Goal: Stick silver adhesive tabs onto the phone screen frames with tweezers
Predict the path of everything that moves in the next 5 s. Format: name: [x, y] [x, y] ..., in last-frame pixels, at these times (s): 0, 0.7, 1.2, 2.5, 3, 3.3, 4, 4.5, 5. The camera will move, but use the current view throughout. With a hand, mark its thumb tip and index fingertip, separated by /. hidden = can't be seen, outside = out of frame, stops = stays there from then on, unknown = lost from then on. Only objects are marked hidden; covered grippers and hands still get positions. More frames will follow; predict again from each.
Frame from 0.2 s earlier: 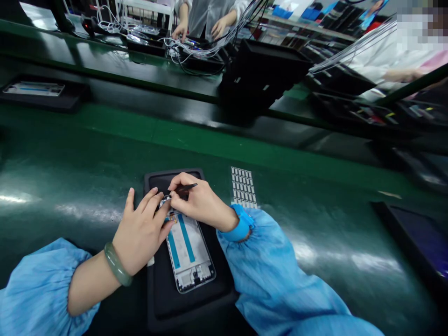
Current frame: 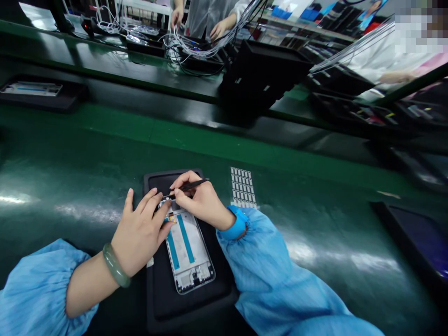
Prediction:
black tweezers: [186, 188] [187, 190] [186, 192] [184, 184] [180, 192] [192, 179] [183, 186] [251, 170] [345, 182]
black tray with phone screen frame: [188, 248] [188, 248] [188, 248] [188, 248] [188, 248] [188, 248] [188, 248] [188, 248] [186, 239]
left hand: [171, 220]/[172, 202] [170, 220]/[172, 202] [171, 221]/[172, 203] [170, 220]/[171, 203] [170, 220]/[169, 205] [171, 220]/[172, 203] [170, 220]/[171, 208] [189, 223]/[184, 198] [211, 217]/[206, 207]
right hand: [177, 191]/[176, 187] [176, 192]/[176, 189] [176, 194]/[175, 192] [173, 190]/[174, 187] [172, 195]/[169, 194] [179, 184]/[179, 183] [173, 191]/[172, 188] [224, 164]/[228, 164] [309, 173]/[309, 173]

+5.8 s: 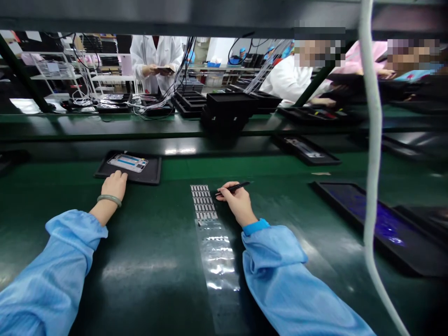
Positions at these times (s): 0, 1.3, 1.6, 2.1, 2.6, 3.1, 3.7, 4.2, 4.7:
black tweezers: [232, 189] [212, 208] [219, 201] [239, 199] [213, 221] [227, 225] [227, 226] [226, 227] [224, 230]
black tray with phone screen frame: [130, 166] [136, 160] stops
clear sheet of silver adhesive tabs: [204, 206] [204, 206] [204, 206] [204, 206] [201, 215] [204, 230] [204, 234] stops
left hand: [125, 179]/[128, 175] [201, 236]/[200, 211] [201, 236]/[200, 211] [201, 226]/[200, 209] [198, 224]/[201, 220] [201, 227]/[204, 229] [201, 225]/[205, 229] [200, 225]/[204, 229] [202, 226]/[204, 233]
right hand: [219, 188]/[224, 188] [201, 208]/[205, 208] [210, 199]/[212, 199] [232, 194]/[224, 188] [210, 225]/[207, 218] [211, 221]/[212, 229] [210, 223]/[210, 226] [209, 225]/[209, 229] [210, 230]/[207, 230]

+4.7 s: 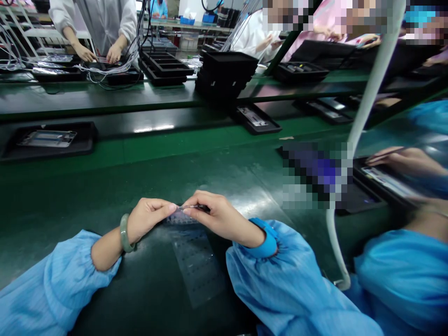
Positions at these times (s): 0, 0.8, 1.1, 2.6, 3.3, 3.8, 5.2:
black tweezers: [199, 207] [204, 204] [199, 205] [196, 211] [189, 201] [184, 201] [182, 203]
clear sheet of silver adhesive tabs: [180, 214] [180, 201] [175, 192] [170, 189] [175, 190] stops
left hand: [177, 207]/[180, 213] [170, 196]/[176, 197] [165, 193]/[171, 190] [168, 201]/[170, 193] [175, 204]/[179, 199] [175, 206]/[180, 199] [179, 213]/[178, 186]
right hand: [185, 210]/[182, 210] [188, 203]/[188, 193] [186, 205]/[188, 205] [186, 213]/[192, 216] [183, 204]/[182, 190] [179, 200]/[177, 202] [176, 207]/[171, 200]

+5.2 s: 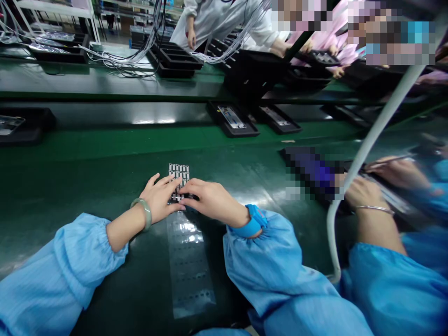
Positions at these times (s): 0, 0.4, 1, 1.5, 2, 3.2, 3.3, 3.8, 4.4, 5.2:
black tweezers: [189, 197] [189, 197] [186, 203] [186, 200] [187, 197] [194, 195] [198, 196] [201, 190] [223, 134] [147, 169]
black tray with phone screen frame: [232, 119] [232, 119] [232, 119] [232, 119] [232, 119] [232, 119] [232, 119] [232, 119] [205, 117] [142, 141]
left hand: [185, 206]/[184, 180] [184, 204]/[184, 185] [184, 205]/[183, 189] [184, 208]/[184, 188] [184, 208]/[184, 186] [184, 206]/[183, 184] [184, 207]/[182, 185] [184, 205]/[182, 188] [187, 201]/[182, 179] [91, 165]/[97, 158]
right hand: [183, 201]/[178, 193] [184, 200]/[178, 194] [182, 203]/[180, 199] [183, 198]/[180, 197] [182, 197]/[178, 194] [188, 200]/[185, 191] [191, 203]/[189, 192] [195, 193]/[193, 188] [223, 138]/[222, 132] [146, 169]/[148, 167]

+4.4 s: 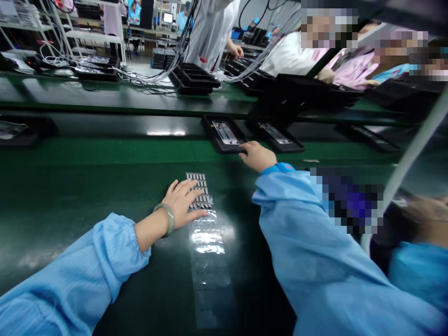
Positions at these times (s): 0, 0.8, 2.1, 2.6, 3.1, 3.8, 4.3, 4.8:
black tweezers: [242, 150] [168, 179] [151, 223] [144, 218] [144, 217] [144, 219] [146, 215] [142, 209]
black tray with phone screen frame: [225, 133] [166, 153] [149, 284] stops
left hand: [207, 214]/[202, 191] [121, 171]/[125, 165] [109, 241]/[115, 226] [116, 245]/[120, 240] [116, 244]/[120, 239] [115, 245]/[121, 237] [117, 243]/[126, 234] [118, 244]/[126, 233]
right hand: [243, 155]/[241, 149] [168, 178]/[169, 177] [141, 225]/[150, 217] [136, 219]/[142, 217] [136, 219]/[141, 217] [136, 222]/[140, 219] [140, 215]/[145, 214] [129, 213]/[136, 209]

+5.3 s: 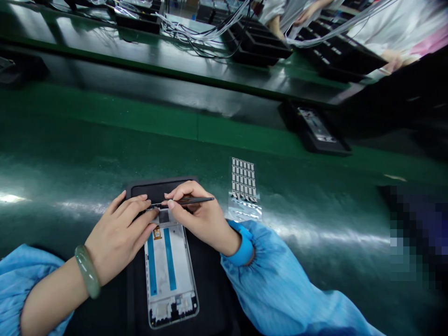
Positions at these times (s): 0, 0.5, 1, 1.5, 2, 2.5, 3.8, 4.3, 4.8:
black tweezers: [183, 201] [182, 211] [181, 214] [198, 198] [183, 214] [184, 217] [182, 221] [186, 219] [184, 222]
right hand: [170, 203]/[173, 201] [170, 210]/[169, 211] [171, 213]/[167, 214] [176, 198]/[180, 196] [168, 213]/[168, 213] [167, 215]/[167, 215] [168, 219]/[164, 221] [169, 216]/[167, 217] [167, 220]/[165, 221]

